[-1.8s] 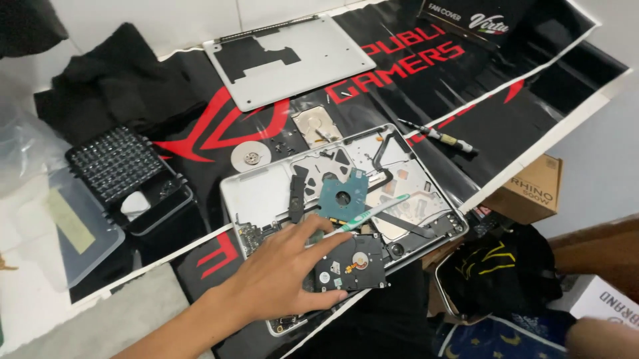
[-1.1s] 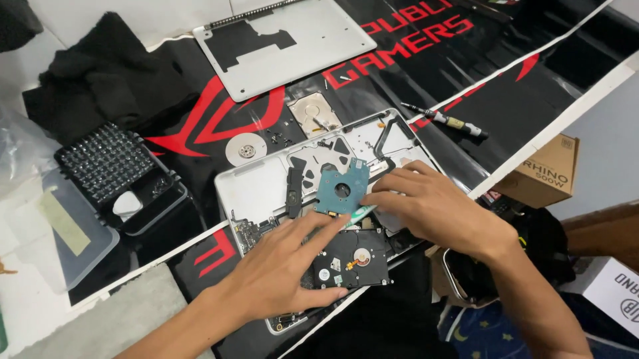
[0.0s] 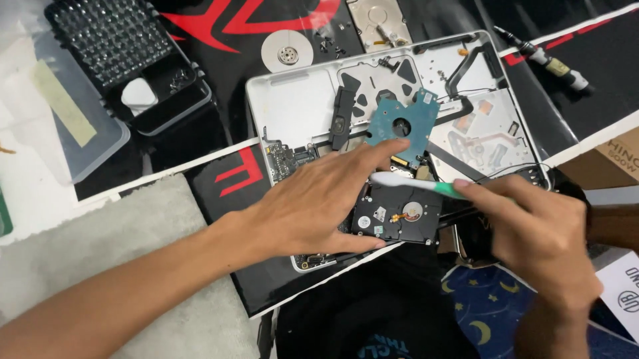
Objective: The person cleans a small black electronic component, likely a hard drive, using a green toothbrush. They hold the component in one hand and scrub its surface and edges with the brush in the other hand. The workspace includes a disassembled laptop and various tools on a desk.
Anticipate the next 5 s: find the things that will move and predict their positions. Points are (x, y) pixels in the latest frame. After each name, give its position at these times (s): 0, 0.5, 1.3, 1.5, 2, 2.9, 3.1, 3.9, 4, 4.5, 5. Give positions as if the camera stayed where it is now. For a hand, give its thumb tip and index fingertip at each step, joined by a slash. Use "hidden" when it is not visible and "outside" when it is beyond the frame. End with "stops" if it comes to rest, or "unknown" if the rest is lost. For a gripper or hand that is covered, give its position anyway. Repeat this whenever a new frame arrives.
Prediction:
green and white toothbrush: (444, 188) (432, 231) (497, 202) (452, 219) (430, 209) (516, 247) (515, 267) (470, 246) (449, 254) (462, 244) (436, 225)
left hand: (381, 248)/(402, 142) (380, 250)/(399, 144) (381, 249)/(402, 147) (379, 249)/(398, 144) (379, 248)/(399, 144) (378, 248)/(403, 155) (377, 247)/(407, 161) stops
right hand: (482, 197)/(453, 187) (492, 221)/(447, 218) (524, 211)/(502, 201) (495, 213)/(462, 211) (480, 205)/(440, 200) (536, 262)/(518, 237) (542, 278)/(529, 260) (509, 264)/(498, 249) (499, 269)/(486, 251) (493, 265)/(483, 246) (488, 245)/(483, 235)

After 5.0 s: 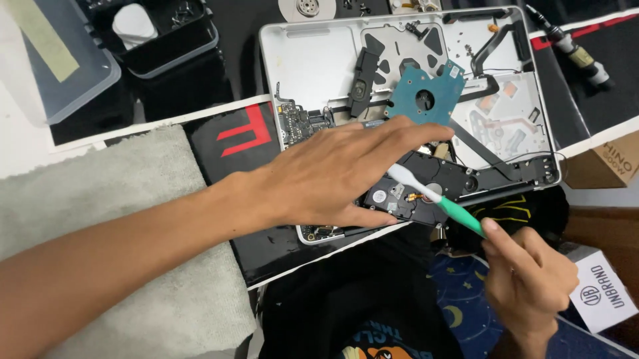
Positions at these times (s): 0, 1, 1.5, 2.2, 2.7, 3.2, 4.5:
green and white toothbrush: (449, 208) (494, 221) (477, 220) (465, 222) (465, 222) (481, 204) (480, 209)
right hand: (500, 232)/(498, 221) (536, 252)/(535, 227) (527, 254)/(530, 227) (518, 250)/(521, 224) (508, 251)/(507, 224) (515, 246)/(517, 215) (519, 250)/(517, 222)

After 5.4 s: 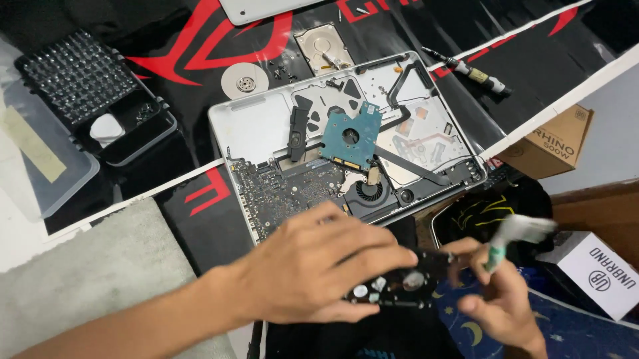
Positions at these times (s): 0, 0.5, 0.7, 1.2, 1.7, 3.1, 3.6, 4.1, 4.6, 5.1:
green and white toothbrush: (496, 255) (567, 298) (527, 318) (490, 336) (528, 262) (429, 251) (424, 252) (447, 255) (439, 263) (444, 269)
black hard drive casing: (397, 279) (433, 286) (415, 287) (394, 288) (389, 249) (376, 238) (375, 236) (380, 242) stops
left hand: (386, 302)/(402, 252) (404, 317)/(401, 226) (398, 304)/(407, 250) (377, 301)/(399, 242) (373, 257)/(391, 227) (357, 228)/(385, 211) (350, 208)/(384, 207) (357, 261)/(385, 210) (356, 256)/(386, 215) (355, 257)/(387, 218)
right hand: (461, 289)/(469, 279) (462, 293)/(506, 305) (446, 299)/(495, 303) (432, 287)/(469, 313) (542, 269)/(531, 272) (467, 241)/(454, 233) (472, 249)/(458, 240) (483, 264)/(476, 251) (486, 273)/(478, 259) (488, 284)/(477, 262)

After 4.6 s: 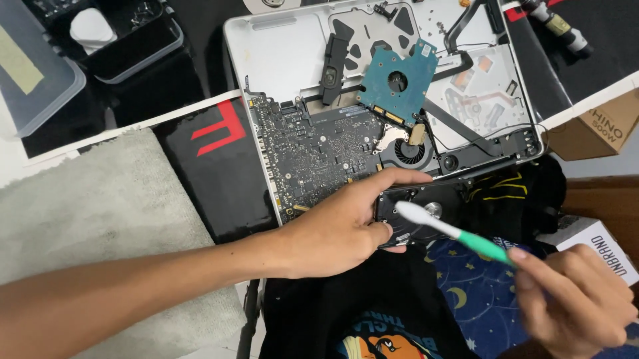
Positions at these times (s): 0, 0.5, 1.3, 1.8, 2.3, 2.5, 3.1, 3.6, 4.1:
green and white toothbrush: (473, 242) (477, 248) (452, 241) (466, 265) (503, 248) (496, 240) (537, 251) (507, 243) (512, 232)
left hand: (392, 226)/(432, 184) (390, 227)/(432, 188) (420, 257)/(438, 185) (401, 192)/(436, 187) (402, 192)/(437, 188) (404, 193)/(439, 186) (401, 192)/(436, 187) (405, 190)/(438, 188) (409, 192)/(440, 190)
right hand: (529, 260)/(523, 244) (526, 271)/(519, 247) (499, 260)/(492, 236) (516, 267)/(504, 251) (551, 262)/(536, 246) (558, 242)/(541, 231) (589, 262)/(576, 239) (556, 252)/(546, 235) (556, 247)/(547, 228)

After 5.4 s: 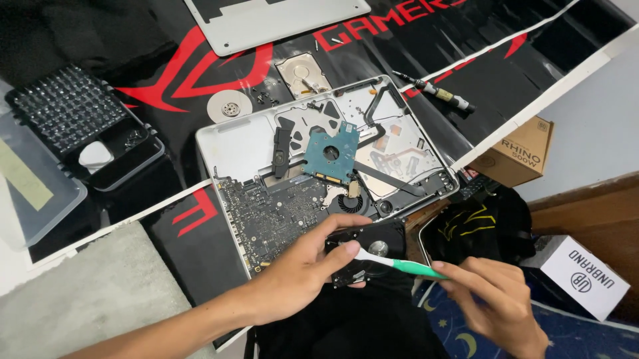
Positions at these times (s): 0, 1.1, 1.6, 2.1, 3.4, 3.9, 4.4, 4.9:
green and white toothbrush: (405, 266) (393, 273) (405, 260) (392, 263) (411, 289) (393, 277) (419, 257) (457, 272)
left hand: (358, 245)/(373, 224) (347, 229)/(371, 228) stops
right hand: (440, 280)/(436, 259) (437, 283)/(428, 263) (442, 279)/(438, 261) (438, 281)/(430, 261) (458, 294)/(442, 279) (438, 285)/(426, 267) (460, 271)/(452, 253) (502, 278)/(491, 261)

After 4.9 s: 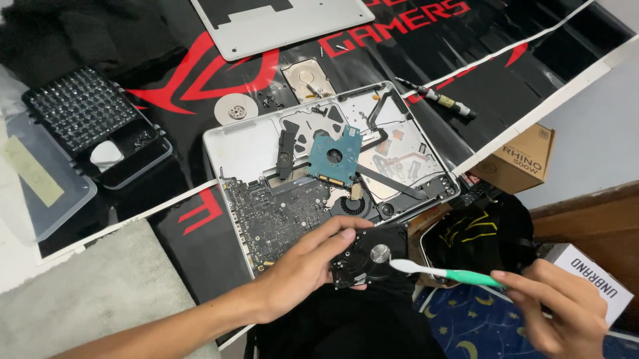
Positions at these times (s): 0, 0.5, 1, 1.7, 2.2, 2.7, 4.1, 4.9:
green and white toothbrush: (459, 275) (400, 272) (413, 278) (423, 263) (415, 269) (409, 279) (433, 258) (453, 262)
right hand: (504, 282)/(493, 264) (443, 280)/(436, 263) (458, 281)/(446, 268) (465, 276)/(456, 261) (460, 280)/(450, 263) (453, 287)/(441, 272) (478, 274)/(468, 257) (496, 277)/(484, 261)

